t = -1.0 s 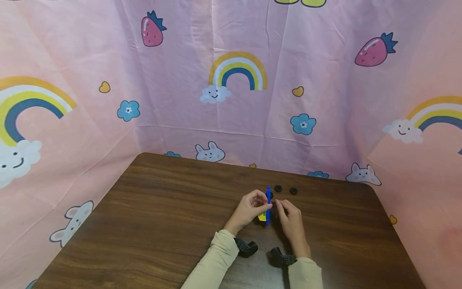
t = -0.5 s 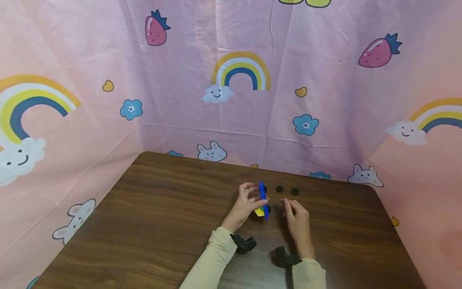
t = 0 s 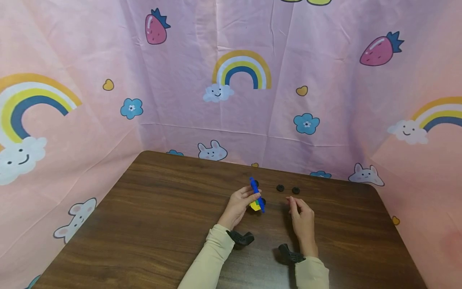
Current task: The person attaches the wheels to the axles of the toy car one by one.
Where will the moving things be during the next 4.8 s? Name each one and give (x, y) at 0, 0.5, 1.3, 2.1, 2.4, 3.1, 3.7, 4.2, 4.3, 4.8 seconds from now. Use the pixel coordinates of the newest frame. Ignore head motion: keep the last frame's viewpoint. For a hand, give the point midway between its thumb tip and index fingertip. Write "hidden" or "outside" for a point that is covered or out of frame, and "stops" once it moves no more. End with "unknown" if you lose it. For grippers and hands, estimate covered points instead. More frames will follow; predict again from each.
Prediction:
right hand: (281, 197) (290, 196) (292, 192) stops

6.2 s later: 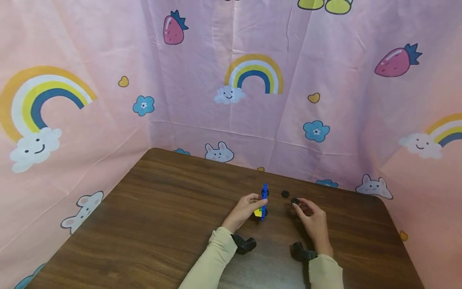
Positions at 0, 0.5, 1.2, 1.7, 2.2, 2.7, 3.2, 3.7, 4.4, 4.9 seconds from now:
black toy wheel: (295, 201) (278, 194) (270, 194) (270, 194) (271, 196) (270, 197) stops
left hand: (258, 200) (258, 202) (259, 203) (259, 204) (260, 204) (261, 206) (258, 205) (258, 206) stops
right hand: (288, 202) (270, 195) (263, 196) (262, 196) (263, 195) (264, 195) (262, 194) (261, 196) stops

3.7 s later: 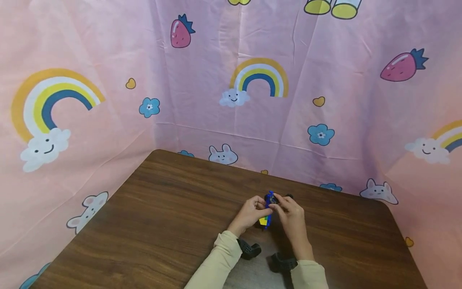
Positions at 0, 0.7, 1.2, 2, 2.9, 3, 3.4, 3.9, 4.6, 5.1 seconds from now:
right hand: (265, 199) (265, 200) (264, 201) (264, 202) (263, 201) (263, 202) (265, 200) (270, 199) (281, 201) (286, 201)

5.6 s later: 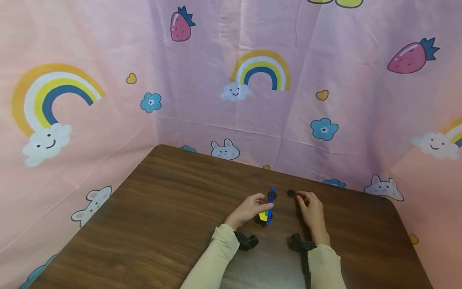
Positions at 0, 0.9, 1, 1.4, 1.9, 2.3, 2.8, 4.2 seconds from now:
black toy wheel: (291, 193) (291, 193) (291, 193) (291, 193) (292, 195) (291, 200) (288, 205) (272, 210)
right hand: (289, 195) (284, 192) (284, 192) (285, 194) (285, 195) (284, 200) (281, 206) (267, 213)

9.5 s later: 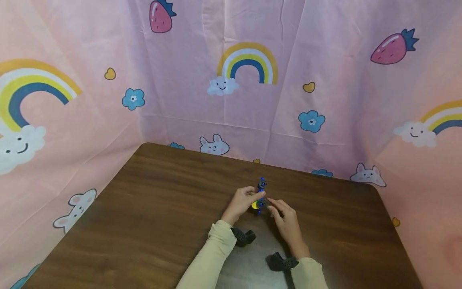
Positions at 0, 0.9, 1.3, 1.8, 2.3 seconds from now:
black toy wheel: (262, 184) (267, 201) stops
right hand: (260, 203) (275, 201) (275, 197) stops

